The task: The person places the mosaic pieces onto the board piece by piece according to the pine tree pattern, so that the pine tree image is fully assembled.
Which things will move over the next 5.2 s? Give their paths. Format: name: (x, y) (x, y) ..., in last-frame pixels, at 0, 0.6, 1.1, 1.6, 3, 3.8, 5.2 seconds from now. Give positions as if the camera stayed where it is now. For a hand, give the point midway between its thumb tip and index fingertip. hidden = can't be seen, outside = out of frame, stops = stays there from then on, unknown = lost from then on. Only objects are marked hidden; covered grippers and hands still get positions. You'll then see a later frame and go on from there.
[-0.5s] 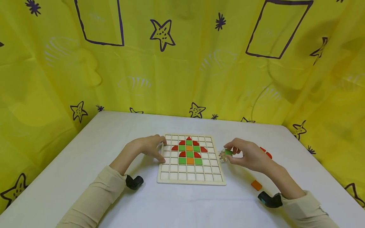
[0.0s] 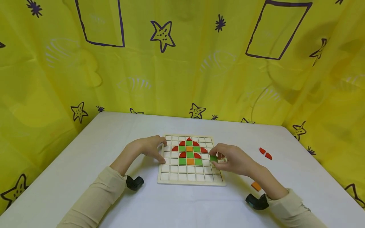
green square mosaic tile: (214, 158) (199, 165) (194, 168) stops
orange square mosaic tile: (256, 186) hidden hidden hidden hidden (255, 184) (219, 171)
right hand: (215, 161) (199, 169) (194, 172) (197, 172) (246, 180) (258, 186) (219, 173)

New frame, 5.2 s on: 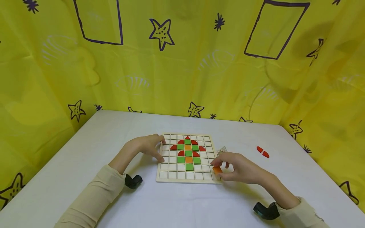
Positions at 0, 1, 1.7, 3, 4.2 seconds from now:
orange square mosaic tile: (217, 170) (193, 173) stops
right hand: (218, 172) (192, 174) (196, 170) (261, 140) (266, 151)

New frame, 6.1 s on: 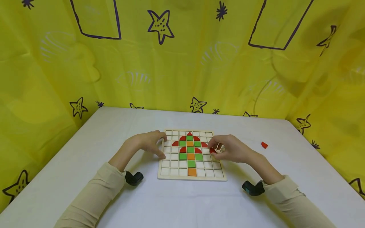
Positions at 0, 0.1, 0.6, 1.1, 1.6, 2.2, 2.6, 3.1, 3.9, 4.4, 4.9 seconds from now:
red quarter-circle mosaic tile: (213, 151) (211, 152) (207, 157) stops
red quarter-circle mosaic tile: (265, 145) (265, 145) (265, 145) (265, 145) (265, 145) (265, 145) (265, 146) (261, 147) (244, 142) (228, 142) (212, 144)
right hand: (214, 153) (212, 155) (207, 159) (218, 152) (244, 145) (262, 144) (266, 146) (264, 149) (248, 146) (233, 144) (217, 147)

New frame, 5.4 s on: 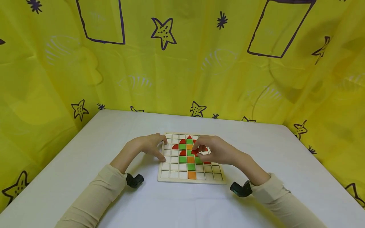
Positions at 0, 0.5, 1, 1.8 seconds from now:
red quarter-circle mosaic tile: (195, 152) (181, 155) (175, 159) (174, 159)
right hand: (199, 155) (185, 159) (179, 161) (177, 161)

